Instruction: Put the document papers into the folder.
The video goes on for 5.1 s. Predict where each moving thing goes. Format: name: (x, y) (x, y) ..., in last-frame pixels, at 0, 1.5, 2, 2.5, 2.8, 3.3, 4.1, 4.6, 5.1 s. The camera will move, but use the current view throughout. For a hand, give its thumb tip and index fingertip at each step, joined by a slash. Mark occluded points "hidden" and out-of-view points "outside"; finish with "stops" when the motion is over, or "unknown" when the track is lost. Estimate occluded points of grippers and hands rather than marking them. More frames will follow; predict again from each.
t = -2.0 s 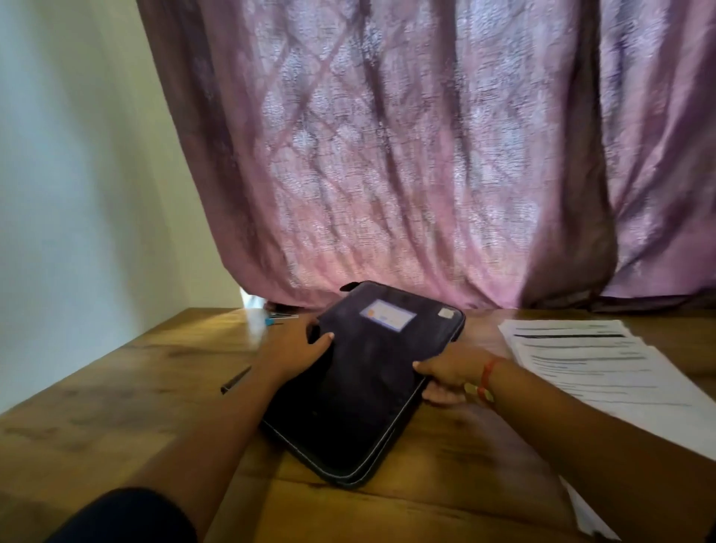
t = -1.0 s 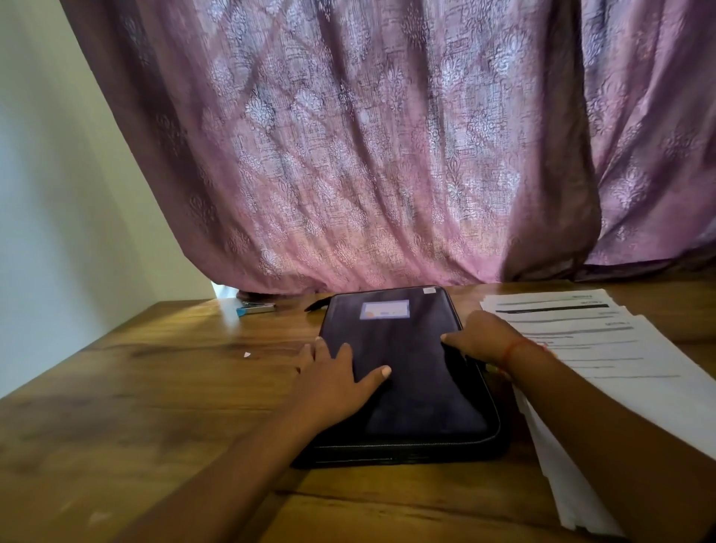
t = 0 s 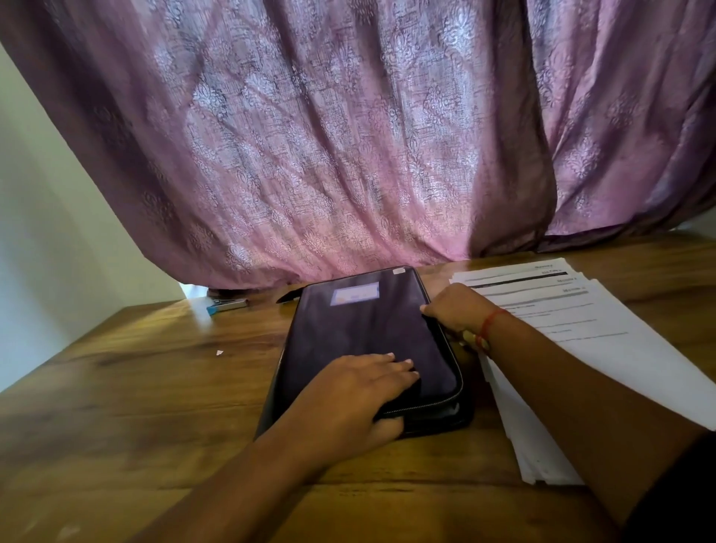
black zippered document folder: (364, 349) (323, 235) (333, 239) (343, 244) (338, 239) (333, 223) (277, 226) (264, 187) (269, 200)
left hand: (397, 420)/(416, 377) (281, 116)/(263, 94) (331, 66)/(331, 61) (348, 74)/(349, 59) (345, 61)/(347, 47) (401, 142)/(309, 50) (246, 157)/(222, 77) (251, 199)/(213, 118) (250, 255)/(214, 154)
right hand: (423, 307)/(432, 318) (340, 236)/(351, 200) (355, 137)/(357, 102) (385, 134)/(378, 73) (402, 85)/(389, 64) (341, 14)/(337, 22) (267, 43)/(283, 61) (275, 66)/(282, 72) outside/(289, 4)

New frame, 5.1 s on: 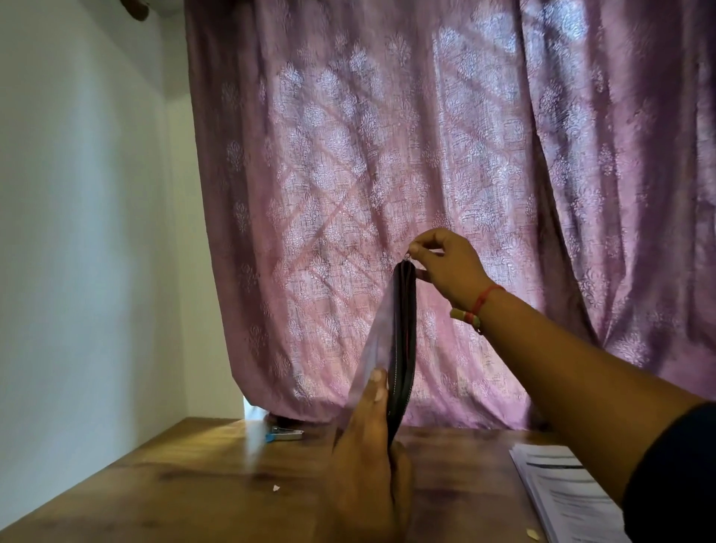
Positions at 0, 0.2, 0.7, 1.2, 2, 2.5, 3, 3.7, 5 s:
black zippered document folder: (392, 375) (395, 382) (380, 352) (375, 432) (388, 410) (400, 460) (387, 540) outside outside
left hand: (393, 424)/(394, 364) (395, 426)/(389, 367) (385, 372)/(368, 326) (389, 372)/(384, 333) (361, 372)/(359, 341) (296, 347)/(291, 342) (342, 470)/(330, 438) (401, 507)/(385, 475) (408, 491)/(395, 467)
right hand: (411, 245)/(411, 249) (419, 247)/(419, 250) (399, 321)/(390, 322) (388, 348)/(383, 320) (416, 375)/(415, 339) (514, 367)/(511, 365) (519, 449)/(519, 455) (485, 484)/(507, 495) (470, 507)/(492, 502)

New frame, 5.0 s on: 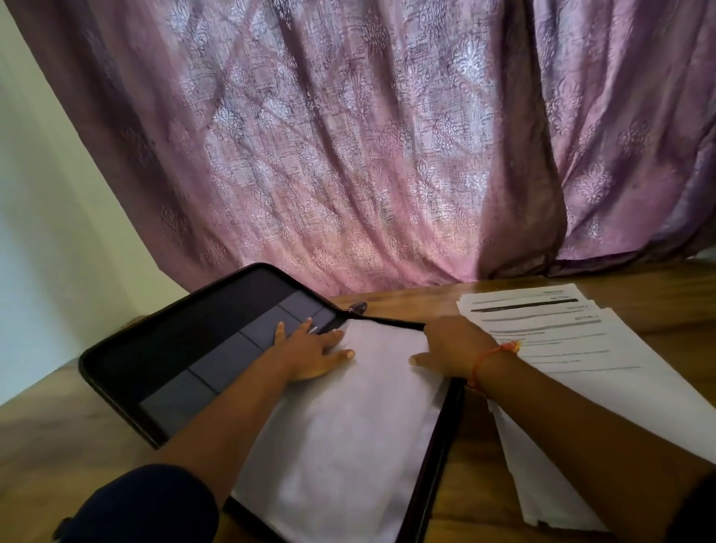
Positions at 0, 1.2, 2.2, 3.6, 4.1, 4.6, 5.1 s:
black zippered document folder: (302, 403) (299, 403) (304, 389) (329, 355) stops
left hand: (350, 350)/(341, 331) (345, 344)/(341, 328) (357, 342)/(354, 325) (406, 342)/(414, 325) (419, 348)/(412, 324) (404, 334)/(411, 323) (405, 333)/(412, 324)
right hand: (407, 356)/(431, 348) (386, 334)/(396, 316) (429, 329)/(427, 336) (454, 362)/(451, 359) (474, 326)/(482, 311) (503, 341)/(500, 321) (507, 333)/(515, 322)

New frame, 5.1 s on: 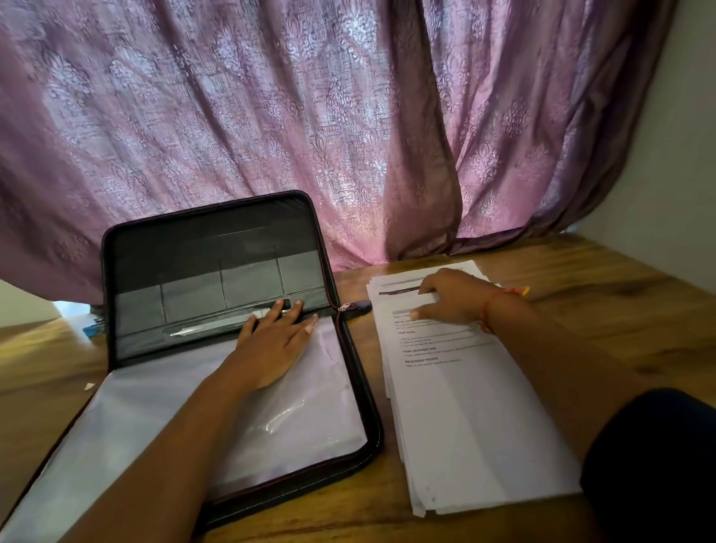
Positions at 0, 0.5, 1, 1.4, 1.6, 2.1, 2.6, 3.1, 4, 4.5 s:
printed white paper sheet: (464, 375) (466, 372) (460, 373) (462, 364) (431, 313) (295, 62) (363, 329) (355, 335) (343, 324) (347, 368)
left hand: (308, 324)/(317, 313) (311, 326)/(318, 312) (312, 327)/(319, 312) (314, 330)/(318, 311) (314, 331)/(319, 309) (312, 329)/(318, 308) (314, 342)/(307, 307) (316, 346)/(313, 310) (318, 344)/(310, 304) (322, 348)/(322, 314)
right hand: (409, 314)/(417, 302) (421, 304)/(419, 292) (405, 311)/(417, 294) (413, 289)/(416, 281) (392, 233)/(398, 225) outside (421, 276)/(423, 278) (356, 313)/(348, 276) (375, 269)/(356, 270) (361, 322)/(368, 318)

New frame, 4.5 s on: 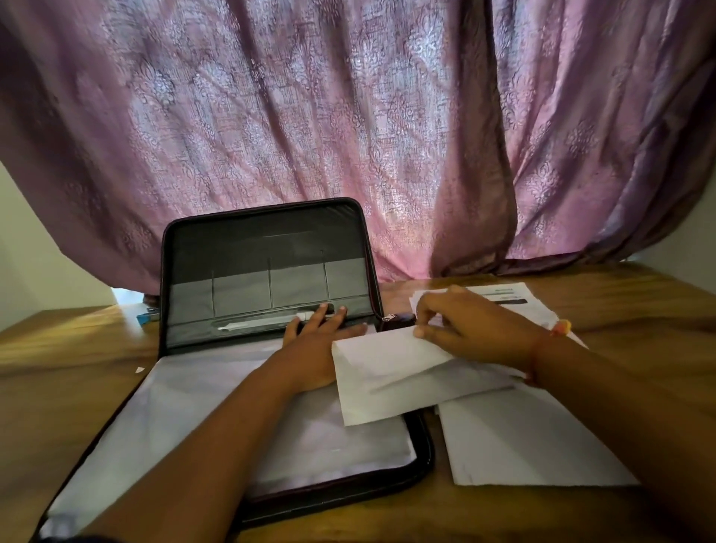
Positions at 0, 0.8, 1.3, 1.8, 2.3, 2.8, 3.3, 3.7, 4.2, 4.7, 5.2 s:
printed white paper sheet: (431, 367) (491, 343) (492, 342) (480, 358) (451, 383) (439, 384) (435, 387) (428, 395) (426, 395) (429, 380) (421, 378)
left hand: (364, 357)/(365, 323) (377, 358)/(362, 326) (351, 343)/(333, 353) (348, 326)/(347, 343) (350, 330)/(344, 342) (356, 324)/(367, 332) (368, 354)/(369, 323) (344, 330)/(346, 314) (342, 326)/(349, 316) (340, 325)/(351, 316) (352, 344)/(339, 296)
right hand: (412, 332)/(418, 329) (444, 320)/(443, 293) (449, 315)/(453, 295) (432, 329)/(432, 305) (412, 361)/(402, 346) (400, 364)/(396, 345) (400, 370)/(395, 346) (405, 421)/(376, 356) (393, 391)/(387, 352) (379, 323)/(390, 327) (371, 329)/(380, 313)

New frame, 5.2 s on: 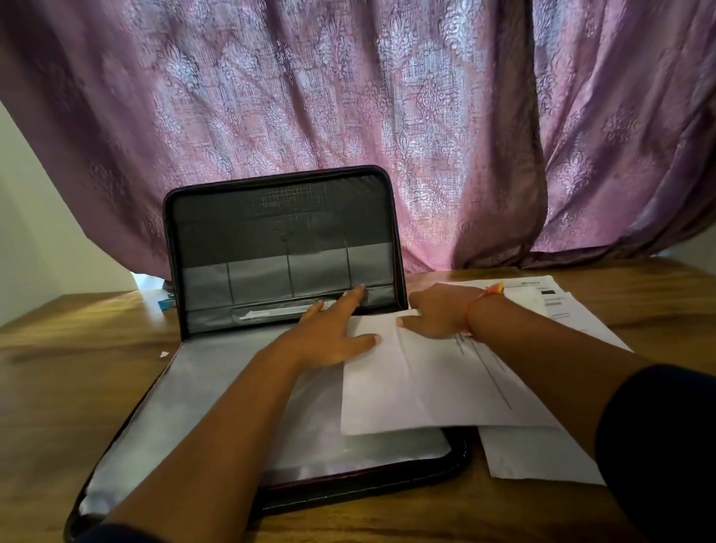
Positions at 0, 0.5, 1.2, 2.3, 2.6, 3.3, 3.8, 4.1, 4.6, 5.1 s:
printed white paper sheet: (447, 369) (459, 368) (431, 371) (403, 377) (400, 375) (339, 386) (308, 387) (284, 391) (255, 393) (254, 393)
left hand: (378, 333)/(364, 284) (393, 345)/(372, 296) (383, 334)/(381, 308) (387, 345)/(385, 315) (393, 351)/(385, 312) (401, 352)/(387, 315) (396, 341)/(387, 314) (391, 337)/(388, 313) (380, 330)/(388, 313) (374, 332)/(385, 310)
right hand: (397, 319)/(405, 303) (472, 313)/(493, 308) (491, 318)/(509, 324) (495, 322)/(490, 316) (488, 325)/(486, 322) (437, 354)/(431, 331) (427, 345)/(423, 339) (416, 345)/(412, 341) (417, 355)/(394, 332) (413, 352)/(396, 335)

